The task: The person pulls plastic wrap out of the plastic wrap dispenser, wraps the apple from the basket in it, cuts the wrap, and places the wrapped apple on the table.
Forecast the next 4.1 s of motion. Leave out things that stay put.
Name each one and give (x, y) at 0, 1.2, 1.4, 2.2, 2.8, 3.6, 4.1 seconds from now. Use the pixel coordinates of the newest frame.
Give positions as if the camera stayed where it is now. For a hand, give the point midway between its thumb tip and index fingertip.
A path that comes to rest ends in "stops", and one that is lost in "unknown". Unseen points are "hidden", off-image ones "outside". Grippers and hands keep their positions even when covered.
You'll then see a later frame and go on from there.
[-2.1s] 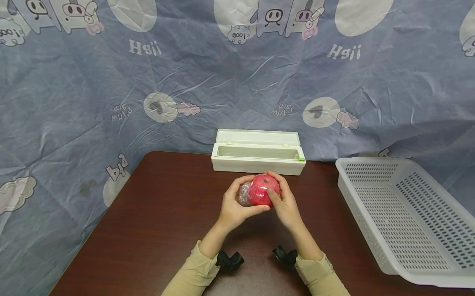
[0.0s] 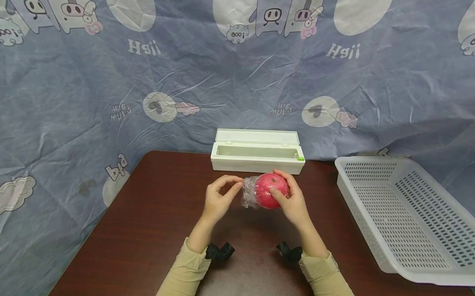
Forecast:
red apple in clear plastic wrap: (271, 191) (273, 191) (269, 192) (261, 198) (258, 196) (265, 199) (265, 198)
left hand: (247, 183) (246, 176) (250, 178) (258, 182) (253, 181) (264, 191) (268, 198)
right hand: (278, 180) (278, 180) (275, 183) (263, 188) (261, 188) (270, 185) (270, 186)

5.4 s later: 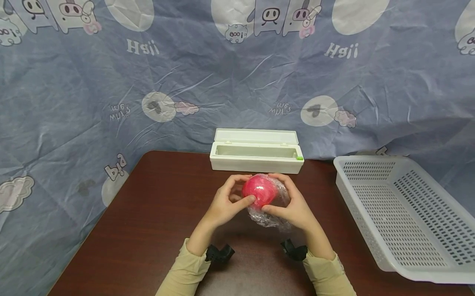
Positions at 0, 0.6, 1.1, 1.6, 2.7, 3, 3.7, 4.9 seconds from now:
left hand: (258, 188) (260, 192) (256, 185) (255, 185) (264, 187) (266, 189) stops
right hand: (271, 192) (268, 192) (271, 194) (273, 192) (280, 178) (281, 178) (288, 180) (290, 177)

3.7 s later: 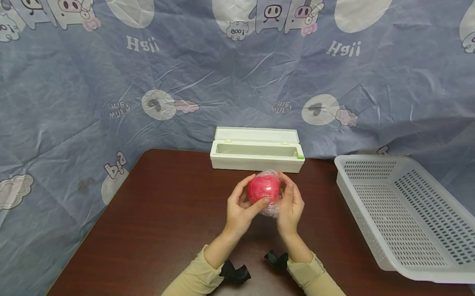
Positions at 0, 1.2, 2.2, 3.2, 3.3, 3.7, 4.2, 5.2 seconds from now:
red apple in clear plastic wrap: (264, 192) (270, 193) (271, 199) (269, 192) (269, 192) (273, 194) (271, 193) (272, 189)
left hand: (268, 187) (270, 188) (276, 201) (269, 191) (269, 191) (274, 194) (274, 194) (272, 191)
right hand: (289, 179) (291, 176) (282, 180) (290, 175) (290, 176) (292, 179) (289, 178) (277, 181)

